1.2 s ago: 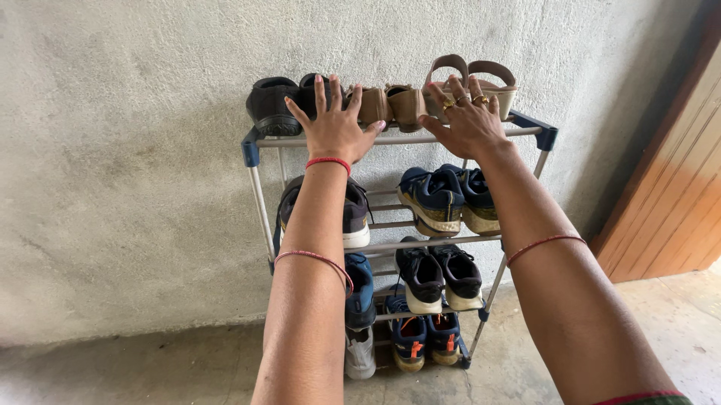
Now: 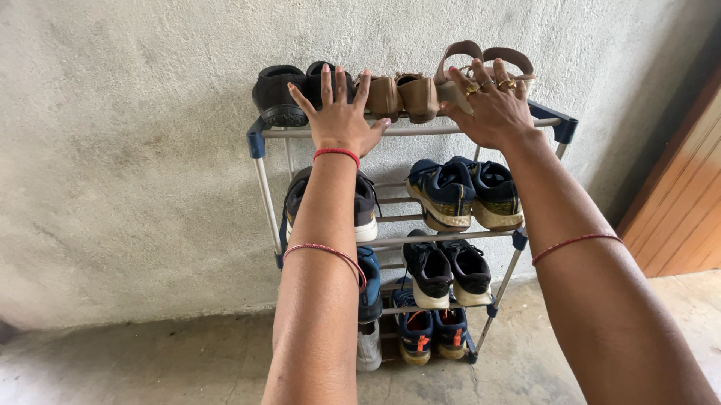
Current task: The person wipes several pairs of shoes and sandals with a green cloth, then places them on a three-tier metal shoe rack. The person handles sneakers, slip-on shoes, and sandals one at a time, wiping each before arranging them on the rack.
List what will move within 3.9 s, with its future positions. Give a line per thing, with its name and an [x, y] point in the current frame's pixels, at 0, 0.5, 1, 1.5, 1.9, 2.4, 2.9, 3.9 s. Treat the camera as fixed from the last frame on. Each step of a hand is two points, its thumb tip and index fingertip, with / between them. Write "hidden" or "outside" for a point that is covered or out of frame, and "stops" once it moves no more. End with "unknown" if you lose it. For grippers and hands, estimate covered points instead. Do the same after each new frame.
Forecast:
left hand: [386, 122]/[367, 72] [393, 124]/[372, 75] [390, 124]/[368, 76] [390, 124]/[368, 75] [394, 124]/[372, 75] [400, 126]/[377, 78] [400, 126]/[378, 81] [412, 124]/[387, 67]
right hand: [443, 107]/[451, 69] [441, 113]/[451, 73] [448, 108]/[455, 72] [450, 107]/[456, 71] [451, 107]/[459, 71] [447, 113]/[456, 74] [441, 118]/[452, 79] [456, 119]/[474, 65]

